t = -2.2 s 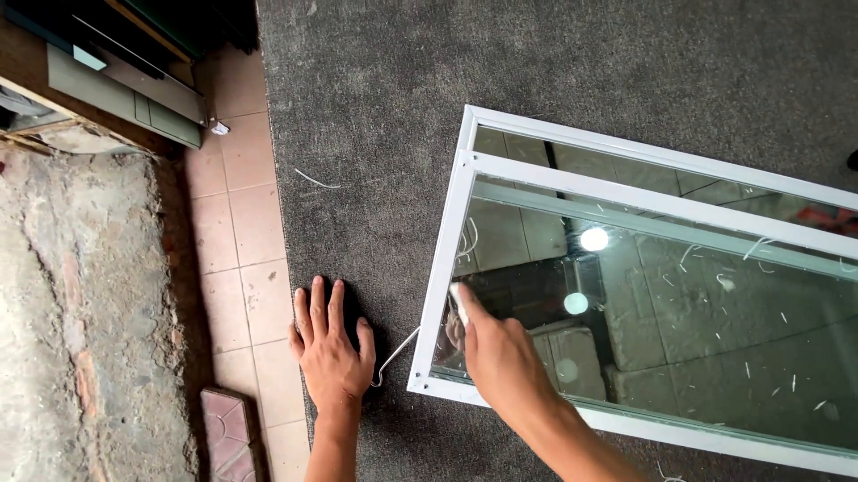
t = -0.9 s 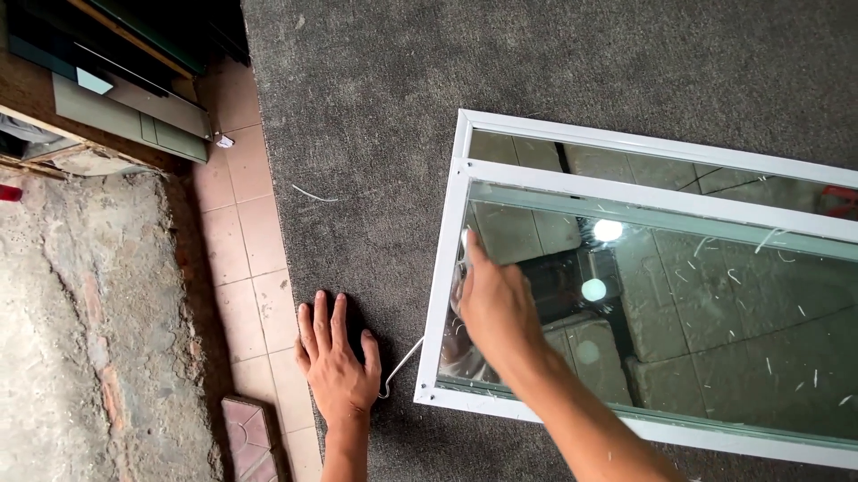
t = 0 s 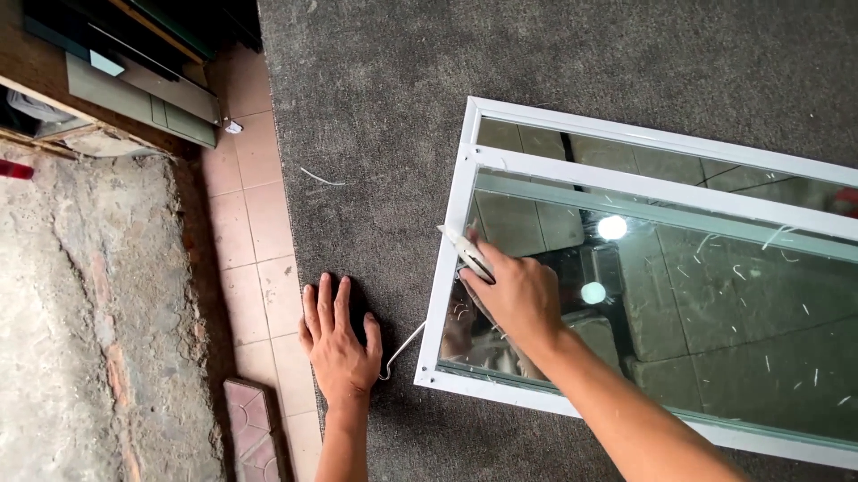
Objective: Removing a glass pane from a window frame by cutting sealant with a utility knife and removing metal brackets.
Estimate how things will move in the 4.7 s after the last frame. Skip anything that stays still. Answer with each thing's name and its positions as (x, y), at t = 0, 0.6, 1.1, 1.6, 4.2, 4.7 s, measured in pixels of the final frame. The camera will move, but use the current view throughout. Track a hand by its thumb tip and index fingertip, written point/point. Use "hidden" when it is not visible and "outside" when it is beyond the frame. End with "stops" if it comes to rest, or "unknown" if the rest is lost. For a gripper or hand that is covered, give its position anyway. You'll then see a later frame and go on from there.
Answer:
white utility knife: (469, 254) (466, 262) (463, 268) hidden hidden outside
left hand: (369, 317)/(345, 279) (371, 319)/(348, 280) (371, 320)/(348, 280) (370, 317)/(347, 277) (430, 386)/(415, 365) outside
right hand: (463, 272)/(468, 241) (406, 426)/(414, 435) (457, 284)/(476, 296) outside/(432, 468) unknown

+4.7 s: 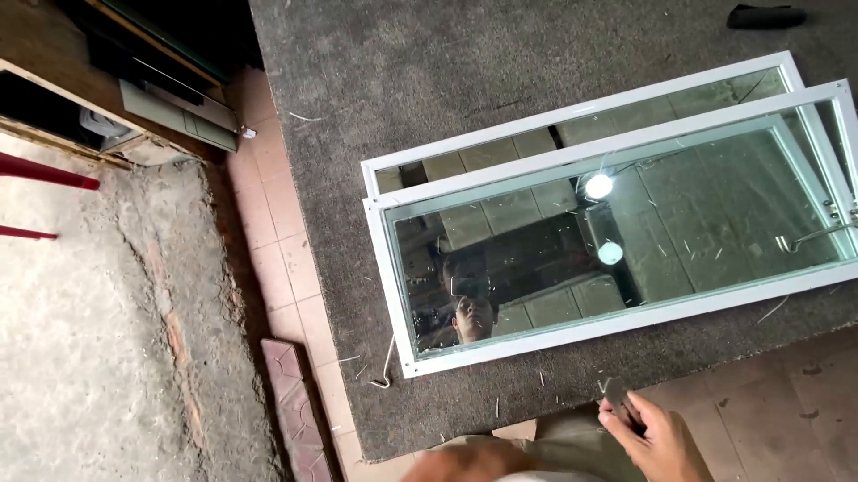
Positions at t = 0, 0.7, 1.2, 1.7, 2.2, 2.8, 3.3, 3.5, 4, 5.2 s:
white utility knife: (622, 406) (602, 421) (482, 294) (405, 226) (398, 236) (397, 227) (420, 225) (428, 225) (444, 235) (403, 207)
left hand: (502, 436)/(519, 411) (521, 471)/(518, 478) (384, 232)/(384, 241) (377, 230)/(387, 233) (376, 230)/(384, 235) (375, 229)/(372, 224) (378, 214)/(379, 210) (376, 209)/(376, 213) (379, 216)/(378, 219) (393, 246)/(387, 242)
right hand: (605, 416)/(605, 420) (587, 430)/(594, 446) (477, 310)/(485, 338) (404, 237)/(416, 244) (398, 251)/(408, 255) (399, 237)/(405, 244) (415, 239)/(426, 250) (423, 236)/(432, 250) (443, 247)/(442, 264) (406, 209)/(405, 210)

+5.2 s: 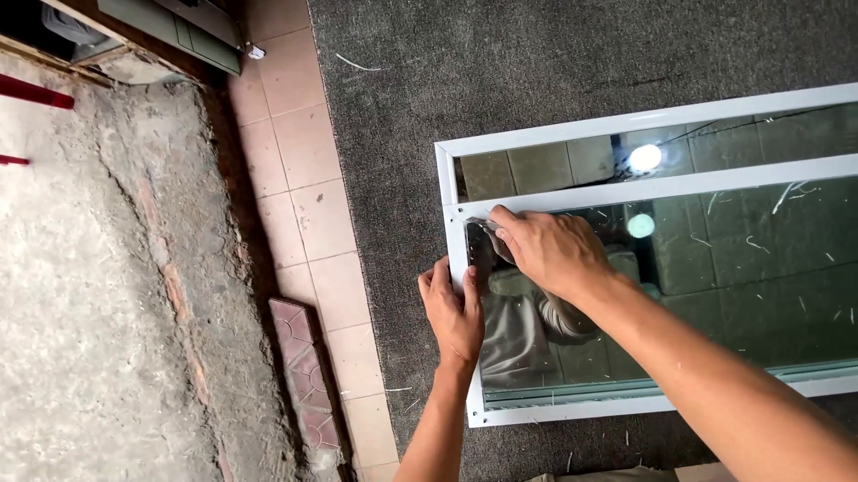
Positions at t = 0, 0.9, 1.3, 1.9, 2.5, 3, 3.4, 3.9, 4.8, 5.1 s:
white utility knife: (499, 228) (492, 218) (490, 222) (493, 231) (496, 229) (494, 227) (488, 244) (498, 289) (560, 332) (574, 345)
left hand: (471, 269)/(460, 258) (471, 271)/(464, 264) (450, 272)/(465, 263) (446, 273)/(460, 255) (446, 274)/(457, 255) (446, 274)/(457, 255) (448, 273)/(460, 254) (441, 272)/(448, 251) (462, 281)/(465, 276) (474, 344)/(475, 350)
right hand: (506, 233)/(499, 230) (504, 216)/(485, 216) (502, 227)/(482, 221) (508, 236)/(483, 220) (506, 242)/(495, 235) (503, 239)/(495, 235) (499, 254)/(487, 249) (509, 315)/(500, 304) (572, 346)/(569, 343) (584, 359)/(583, 359)

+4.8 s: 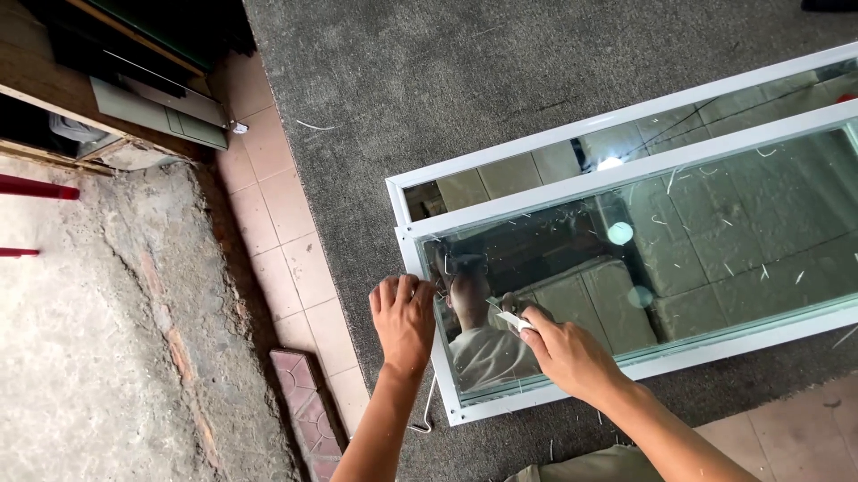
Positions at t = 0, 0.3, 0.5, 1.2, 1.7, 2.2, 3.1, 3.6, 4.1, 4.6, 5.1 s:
white utility knife: (517, 323) (530, 332) (543, 337) (498, 297) (507, 295) (549, 302) (536, 309) (549, 313) (548, 307) (567, 313) (569, 318)
left hand: (426, 290)/(428, 286) (445, 346)/(449, 352) (422, 456)/(406, 452) (412, 239)/(408, 244) (406, 248)/(410, 238) (370, 310)/(387, 310) (404, 244)/(408, 240) (408, 250)/(409, 242) (445, 280)/(453, 263) (392, 271)/(384, 259) (416, 249)/(418, 239)
right hand: (528, 333)/(528, 331) (540, 342)/(540, 343) (547, 349)/(548, 353) (498, 312)/(493, 292) (506, 307)/(498, 306) (551, 315)/(539, 321) (539, 318)/(521, 314) (551, 323)/(537, 324) (551, 319)/(535, 318) (569, 322)/(551, 320) (571, 327)/(555, 329)

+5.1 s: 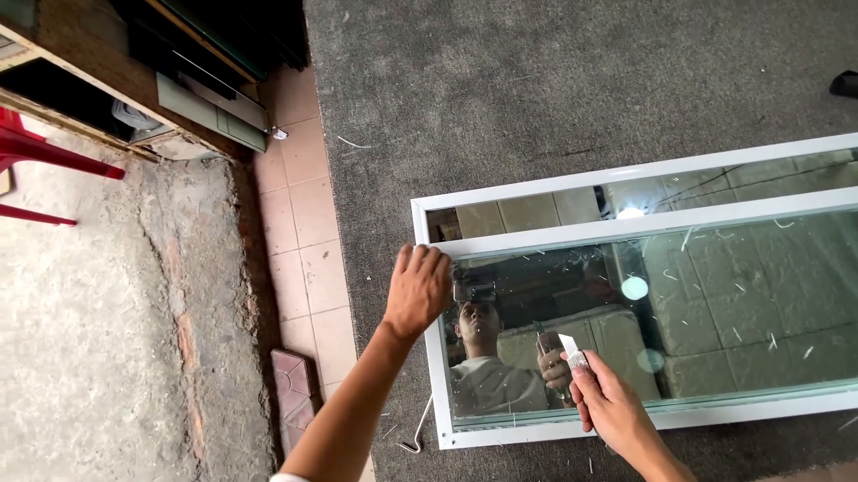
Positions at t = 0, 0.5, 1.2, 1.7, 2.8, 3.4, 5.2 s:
white utility knife: (576, 359) (561, 332) (461, 276) (478, 275) (573, 282) (644, 250) outside
left hand: (436, 271)/(438, 262) (461, 298)/(446, 263) (412, 307)/(396, 282) (413, 307)/(396, 282) (414, 305)/(398, 281) (415, 306)/(397, 282) (507, 388)/(509, 367)
right hand: (578, 369)/(561, 368) (562, 339)/(546, 328) (470, 290)/(455, 271) (483, 289)/(469, 270) (581, 295)/(567, 272) (644, 261)/(632, 240) outside

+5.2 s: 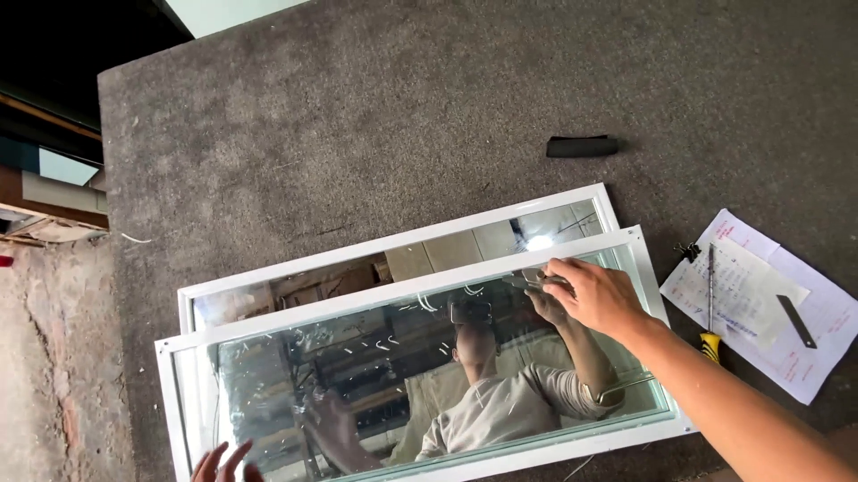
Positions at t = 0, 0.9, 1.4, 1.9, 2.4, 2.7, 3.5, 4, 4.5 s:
white utility knife: (552, 280) (670, 261) (640, 279) (630, 269) (643, 266) (633, 258) (631, 270) (623, 266) (621, 272)
left hand: (253, 472)/(253, 451) (488, 274)/(478, 264) (578, 251)/(560, 247) (585, 245)/(567, 246) (579, 244)/(568, 245) (572, 236)/(568, 246) (564, 246)/(568, 237) stops
right hand: (548, 286)/(552, 279) (681, 277)/(682, 269) (636, 287)/(638, 266) (630, 281)/(627, 260) (657, 272)/(637, 263) (646, 265)/(624, 257) (637, 283)/(631, 261) (613, 268)/(616, 260) (615, 274)/(616, 265)

